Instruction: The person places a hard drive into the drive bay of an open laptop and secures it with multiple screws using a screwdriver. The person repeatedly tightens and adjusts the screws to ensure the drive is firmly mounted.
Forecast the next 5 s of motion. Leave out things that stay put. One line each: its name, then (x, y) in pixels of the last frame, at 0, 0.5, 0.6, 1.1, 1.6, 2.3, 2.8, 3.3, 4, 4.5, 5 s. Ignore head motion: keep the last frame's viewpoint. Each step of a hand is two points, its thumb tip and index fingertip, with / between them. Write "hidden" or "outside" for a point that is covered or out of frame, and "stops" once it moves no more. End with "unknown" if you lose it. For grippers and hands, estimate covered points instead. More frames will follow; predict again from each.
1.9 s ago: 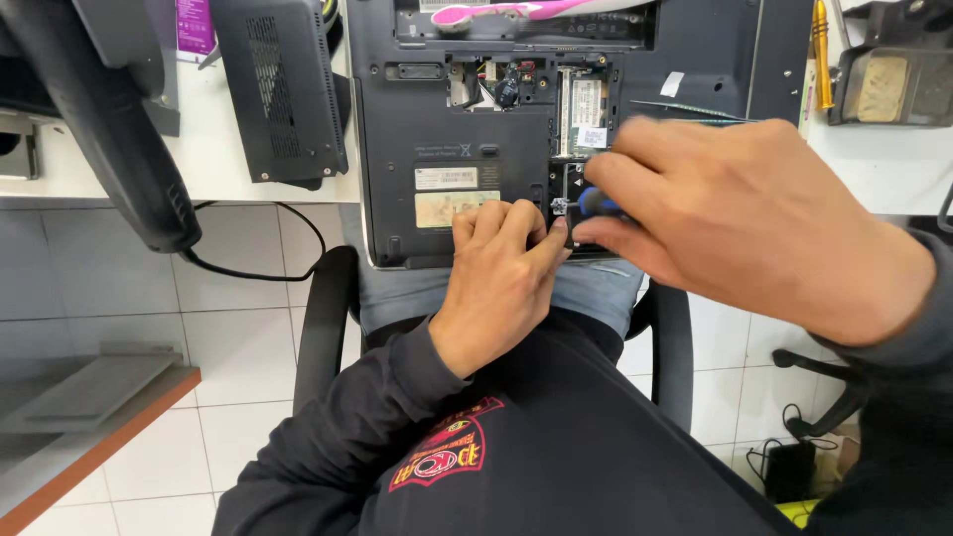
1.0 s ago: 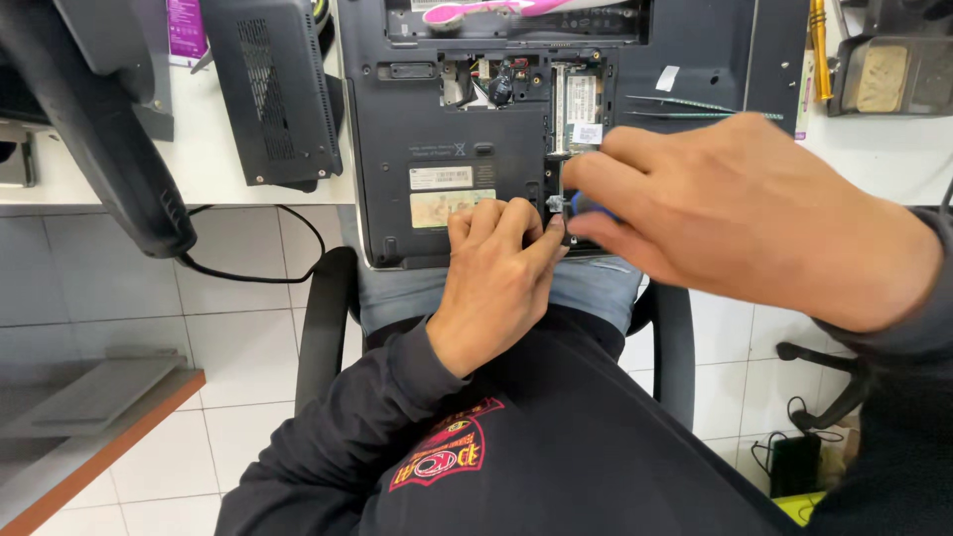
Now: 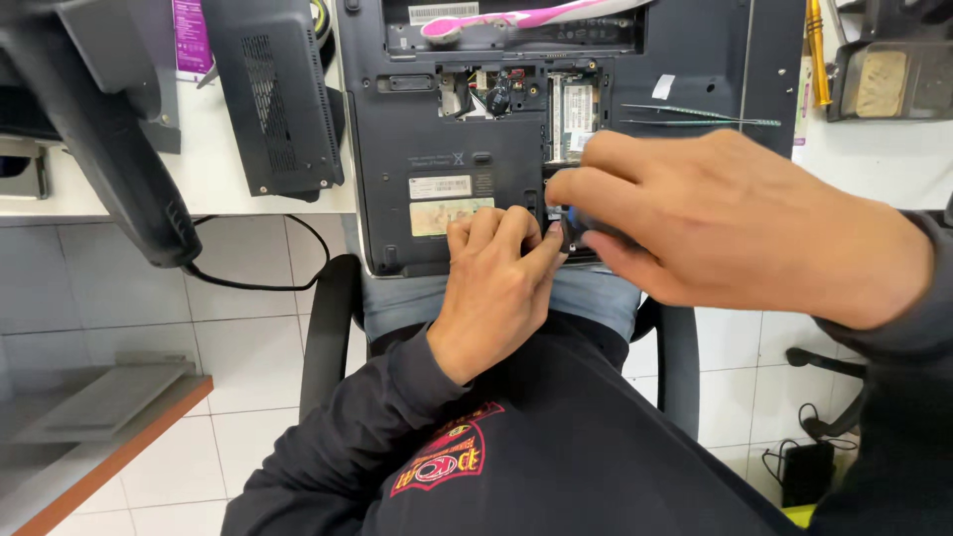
blue and black screwdriver: (584, 222) (591, 210) (587, 220) (579, 221) (573, 225) (688, 180) (780, 145) (823, 158) (742, 166) (762, 163) (795, 147)
left hand: (556, 245)/(559, 226) (556, 246)/(560, 235) (558, 249)/(562, 225) (559, 248)/(559, 231) (569, 258)/(558, 232) (569, 261)/(556, 236) (576, 243)/(570, 236) (647, 262)/(673, 199) (644, 267)/(672, 197) (649, 270)/(670, 199) (657, 270)/(668, 197)
right hand: (598, 234)/(575, 199) (572, 231)/(580, 172) (605, 243)/(558, 186) (596, 233)/(560, 198) (595, 228)/(545, 201) (595, 236)/(537, 200) (764, 163)/(767, 93) (800, 169)/(809, 117) (733, 194)/(743, 148) (762, 181)/(751, 138) (768, 162)/(760, 86)

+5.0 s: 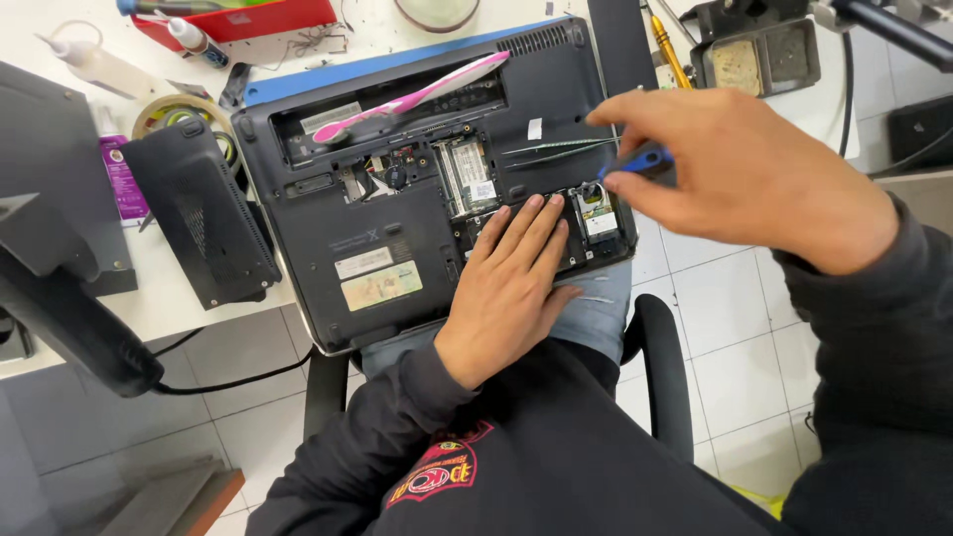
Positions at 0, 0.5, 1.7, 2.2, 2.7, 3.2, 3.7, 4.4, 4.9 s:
blue and black screwdriver: (636, 165) (622, 146) (586, 161) (583, 160) (583, 164) (593, 167) (598, 169) (590, 179) (616, 189)
small silver screws: hidden (521, 173) (493, 181) (490, 175) (503, 180) (508, 185) (503, 177) (488, 175) (502, 179)
left hand: (577, 287)/(564, 223) (492, 193)/(502, 185) (468, 182)/(472, 198) (464, 180)/(473, 180) (481, 191)/(490, 188) (485, 196)/(491, 194) (454, 176)/(477, 183) (448, 173)/(472, 179) (448, 172)/(486, 166)
right hand: (618, 183)/(592, 122) (627, 129)/(634, 103) (598, 143)/(592, 113) (603, 133)/(594, 146) (607, 129)/(594, 144) (622, 133)/(609, 150) (634, 153)/(624, 149) (600, 188)/(614, 163) (630, 202)/(650, 167)

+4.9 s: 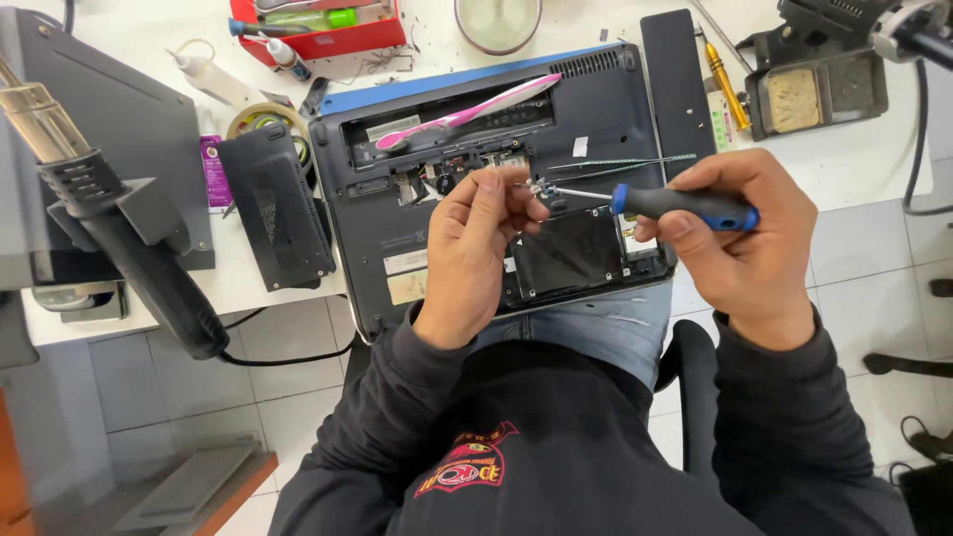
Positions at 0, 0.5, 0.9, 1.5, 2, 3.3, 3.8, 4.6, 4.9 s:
blue and black screwdriver: (652, 203) (789, 209) (730, 245) (721, 247) (720, 248) (667, 268) (657, 261) (654, 272) (660, 271)
small silver screws: (542, 188) (655, 219) (643, 267) (642, 266) (640, 268) hidden hidden hidden hidden
left hand: (492, 179)/(529, 176) (612, 270)/(625, 251) (598, 260)/(621, 242) (586, 260)/(621, 242) (588, 261)/(621, 242) (641, 265)/(632, 268) (636, 261)/(636, 269) (643, 267)/(661, 257) (642, 266)/(651, 265)
right hand: (665, 215)/(688, 183) (780, 220)/(815, 177) (728, 262)/(740, 235) (720, 264)/(731, 240) (720, 266)/(731, 241) (628, 283)/(708, 263) (657, 276)/(675, 253) (678, 276)/(670, 261) (676, 293)/(668, 251)

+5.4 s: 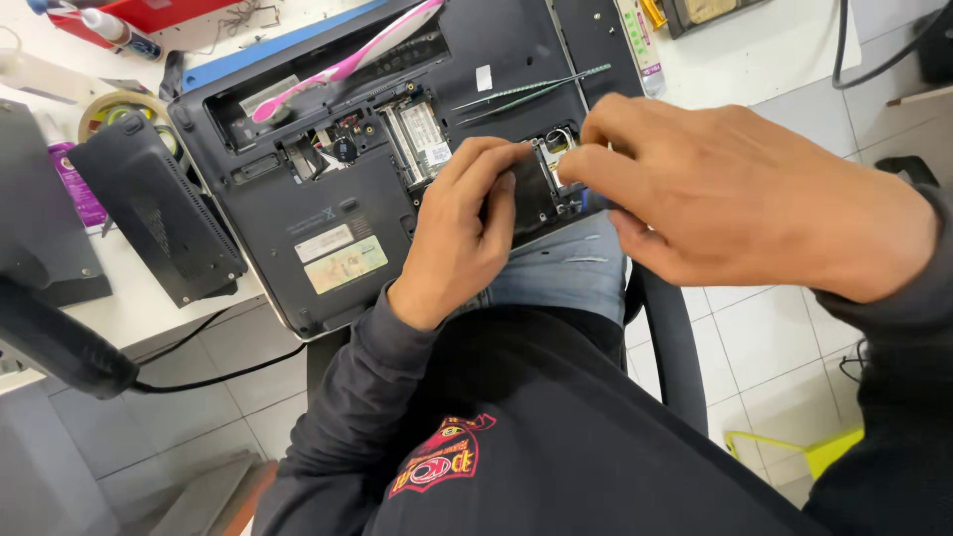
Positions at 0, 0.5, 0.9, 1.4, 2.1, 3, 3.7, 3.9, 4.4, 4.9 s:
blue and black screwdriver: (593, 199) (592, 207) (603, 205) (606, 218) (594, 205) (596, 213) (701, 140) (749, 87) (583, 104) (444, 125)
small silver screws: hidden hidden hidden hidden hidden hidden (600, 155) (625, 57) (486, 74) (351, 110)
left hand: (501, 177)/(530, 154) (528, 236)/(533, 207) (531, 243)/(536, 206) (534, 248)/(535, 206) (537, 253)/(535, 209) (537, 251)/(536, 208) (540, 249)/(539, 208) (535, 239)/(533, 205) (469, 225)/(470, 200) (216, 233)/(198, 208)
right hand: (625, 206)/(583, 171) (618, 218)/(576, 187) (608, 233)/(580, 175) (614, 233)/(578, 205) (594, 226)/(572, 181) (598, 234)/(531, 164) (683, 154)/(666, 78) (753, 97)/(771, 28) (589, 118)/(588, 73) (452, 136)/(437, 109)

